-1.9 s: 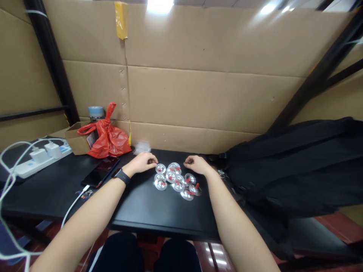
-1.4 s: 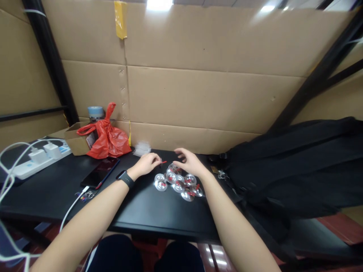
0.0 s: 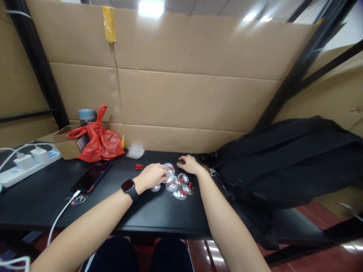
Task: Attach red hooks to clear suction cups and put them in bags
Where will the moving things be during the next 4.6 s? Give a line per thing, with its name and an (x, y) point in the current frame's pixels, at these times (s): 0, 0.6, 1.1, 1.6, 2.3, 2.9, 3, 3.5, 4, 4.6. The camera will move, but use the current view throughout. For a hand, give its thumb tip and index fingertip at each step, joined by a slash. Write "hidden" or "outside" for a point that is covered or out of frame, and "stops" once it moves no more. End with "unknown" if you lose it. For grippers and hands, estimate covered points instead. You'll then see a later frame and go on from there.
clear suction cup: (165, 178) (165, 158) (181, 163) hidden hidden hidden hidden hidden hidden hidden
red hook: hidden (161, 157) (141, 165) hidden hidden hidden hidden hidden hidden hidden
clear suction cup: hidden hidden hidden (173, 168) (162, 159) (177, 160) (179, 161) hidden hidden hidden
red hook: hidden hidden hidden hidden (160, 160) (142, 163) (141, 164) hidden hidden hidden
clear suction cup: hidden hidden hidden hidden hidden hidden hidden (168, 170) (162, 162) (159, 162)
red hook: hidden hidden hidden hidden hidden hidden hidden (167, 171) (162, 160) (156, 161)
left hand: (167, 178)/(167, 179) (156, 159)/(159, 159) (140, 165)/(141, 165) (142, 165)/(142, 167) (158, 162)/(161, 161) (140, 162)/(140, 163) (139, 164)/(139, 164) (142, 159)/(144, 161) (157, 164)/(159, 163) (155, 163)/(156, 162)
right hand: (179, 165)/(179, 160) (163, 165)/(160, 153) (179, 166)/(180, 161) (172, 172)/(170, 170) (161, 159)/(163, 159) (174, 162)/(177, 160) (177, 164)/(179, 162) (167, 173)/(167, 171) (161, 160)/(164, 162) (153, 165)/(156, 157)

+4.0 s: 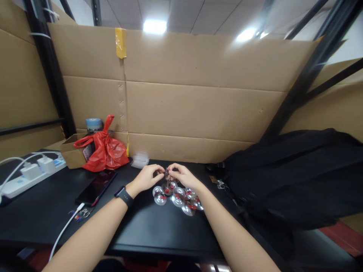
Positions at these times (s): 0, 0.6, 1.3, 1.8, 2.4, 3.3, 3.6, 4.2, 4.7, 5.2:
clear suction cup: (168, 173) (166, 173) (188, 175) hidden hidden hidden hidden hidden hidden hidden
red hook: (168, 172) (162, 172) (145, 174) hidden hidden hidden hidden hidden hidden hidden
clear suction cup: hidden hidden (172, 185) (172, 182) (171, 172) (187, 174) (187, 173) hidden hidden hidden
red hook: hidden hidden hidden hidden (172, 172) (146, 175) (145, 174) hidden hidden hidden
clear suction cup: (167, 190) (167, 190) (167, 190) (167, 190) (167, 190) (167, 190) (167, 190) (167, 189) (167, 180) (169, 174)
red hook: hidden hidden (167, 191) (167, 191) (167, 191) (167, 191) (167, 191) (167, 190) (169, 179) (166, 170)
left hand: (163, 175)/(166, 174) (161, 174)/(162, 173) (144, 176)/(145, 173) (141, 172)/(147, 173) (156, 171)/(159, 170) (145, 176)/(144, 177) (145, 173)/(146, 173) (142, 173)/(150, 175) (145, 175)/(148, 177) (166, 172)/(167, 169)
right hand: (168, 172)/(170, 173) (160, 176)/(163, 168) (186, 178)/(185, 174) (173, 185)/(171, 181) (171, 166)/(174, 172) (184, 175)/(186, 173) (183, 176)/(183, 175) (168, 192)/(166, 187) (169, 180)/(172, 182) (165, 168)/(169, 173)

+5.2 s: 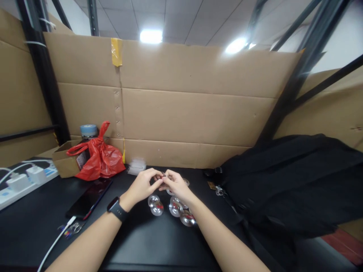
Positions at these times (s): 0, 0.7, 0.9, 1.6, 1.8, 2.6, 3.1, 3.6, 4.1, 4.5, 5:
clear suction cup: (165, 182) (182, 174) (184, 180) hidden hidden hidden hidden hidden hidden hidden hidden
red hook: (163, 178) (142, 176) (141, 183) hidden hidden hidden hidden hidden hidden hidden hidden
clear suction cup: hidden hidden (176, 201) (170, 188) (167, 180) (183, 178) (183, 181) hidden hidden hidden hidden
red hook: hidden hidden hidden (172, 187) (167, 181) (142, 179) (142, 183) hidden hidden hidden hidden
clear suction cup: (171, 188) (171, 188) (171, 188) (171, 188) (171, 188) (171, 188) (171, 188) (171, 186) (165, 181) (164, 183) (161, 184)
red hook: (171, 191) (171, 191) (171, 191) (171, 191) (171, 191) (171, 191) (171, 191) (172, 189) (167, 181) (162, 181) (159, 182)
left hand: (162, 180)/(163, 177) (144, 177)/(141, 176) (140, 184)/(139, 181) (153, 182)/(153, 184) (162, 184)/(164, 183) (142, 179)/(142, 180) (143, 182)/(143, 184) (145, 181)/(149, 181) (159, 179)/(161, 177) (164, 179)/(163, 179) (161, 182)/(160, 183)
right hand: (161, 177)/(165, 181) (178, 176)/(182, 172) (181, 183)/(183, 180) (171, 186)/(173, 186) (167, 177)/(170, 184) (179, 181)/(183, 177) (178, 183)/(178, 182) (171, 185)/(172, 183) (165, 175)/(169, 181) (164, 176)/(166, 180) (161, 179)/(163, 179)

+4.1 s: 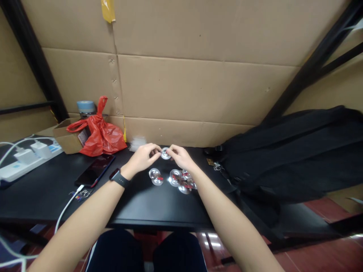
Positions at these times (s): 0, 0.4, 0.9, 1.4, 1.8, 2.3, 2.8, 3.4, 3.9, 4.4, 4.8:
clear suction cup: (166, 153) (164, 154) (161, 156) (179, 151) (183, 157) (183, 158) hidden hidden hidden hidden hidden
red hook: (167, 153) (162, 152) (159, 154) (143, 155) (142, 160) hidden hidden hidden hidden hidden hidden
clear suction cup: (158, 180) (158, 180) (158, 180) (158, 180) (158, 180) (158, 179) (162, 160) (162, 152) (164, 150) (184, 157) (183, 158)
red hook: (161, 179) (161, 179) (161, 179) (161, 179) (161, 179) (160, 178) (161, 156) (159, 149) (157, 151) (144, 159) hidden
left hand: (159, 153)/(161, 153) (164, 153)/(163, 153) (161, 156)/(160, 158) (141, 156)/(144, 155) (140, 161)/(142, 161) (161, 182)/(163, 182) (160, 158)/(163, 158) (159, 154)/(156, 149) (154, 151)/(155, 149) (141, 160)/(143, 159) (155, 174)/(156, 172)
right hand: (165, 150)/(169, 156) (164, 150)/(166, 155) (161, 153)/(164, 153) (175, 154)/(177, 149) (181, 160)/(182, 157) (180, 157)/(179, 155) (160, 167)/(162, 157) (161, 159)/(163, 149) (162, 157)/(165, 146) (182, 161)/(182, 156) (181, 161)/(181, 156)

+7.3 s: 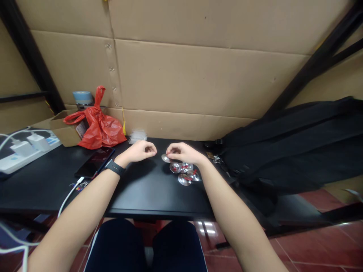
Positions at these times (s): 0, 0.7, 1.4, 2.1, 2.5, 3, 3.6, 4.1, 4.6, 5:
clear suction cup: (167, 157) (164, 149) (184, 151) hidden hidden hidden hidden hidden hidden hidden
red hook: (168, 155) (162, 148) (143, 153) hidden hidden hidden hidden hidden hidden hidden
clear suction cup: (175, 168) (175, 168) (175, 168) (174, 166) (172, 159) (165, 143) (165, 146) (186, 145) (183, 151) (184, 151)
red hook: (175, 169) (175, 169) (175, 169) (174, 168) (172, 158) (163, 142) (162, 145) (145, 147) (143, 153) hidden
left hand: (156, 154)/(156, 154) (163, 150)/(162, 151) (143, 153)/(143, 150) (146, 152)/(147, 153) (160, 155)/(164, 152) (163, 146)/(165, 141) (162, 147)/(162, 147) (144, 149)/(142, 150) (141, 154)/(142, 154) (142, 154)/(142, 152)
right hand: (167, 158)/(168, 158) (160, 154)/(165, 149) (182, 154)/(183, 148) (174, 165)/(172, 159) (170, 155)/(174, 159) (167, 139)/(169, 145) (164, 141)/(166, 144) (183, 147)/(185, 143) (182, 154)/(181, 150) (189, 169)/(186, 163)

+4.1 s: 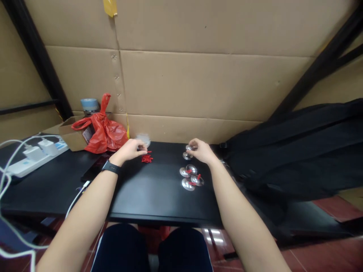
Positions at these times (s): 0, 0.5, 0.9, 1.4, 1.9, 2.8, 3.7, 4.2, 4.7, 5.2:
clear suction cup: (192, 170) (192, 170) (191, 169) (172, 153) (166, 155) (188, 155) hidden hidden hidden hidden
red hook: (190, 172) (190, 172) (191, 171) (172, 152) (164, 155) (148, 156) hidden hidden hidden hidden
clear suction cup: (185, 172) (185, 172) (185, 172) (185, 172) (185, 172) (185, 172) (164, 153) (186, 148) (188, 156) (187, 156)
red hook: hidden hidden hidden (183, 169) (183, 169) (183, 169) (161, 151) (146, 151) (146, 156) hidden
left hand: (148, 153)/(146, 154) (145, 159)/(146, 158) (146, 158)/(146, 156) (161, 155)/(162, 156) (163, 153)/(162, 153) (146, 161)/(147, 157) (164, 154)/(163, 156) (142, 153)/(143, 154) (143, 156)/(145, 156) (148, 152)/(149, 153)
right hand: (187, 151)/(189, 147) (186, 158)/(185, 154) (194, 173)/(190, 168) (172, 153)/(176, 155) (164, 154)/(168, 153) (185, 158)/(186, 155) (164, 151)/(165, 153) (180, 153)/(186, 148) (185, 158)/(187, 154) (199, 180)/(199, 180)

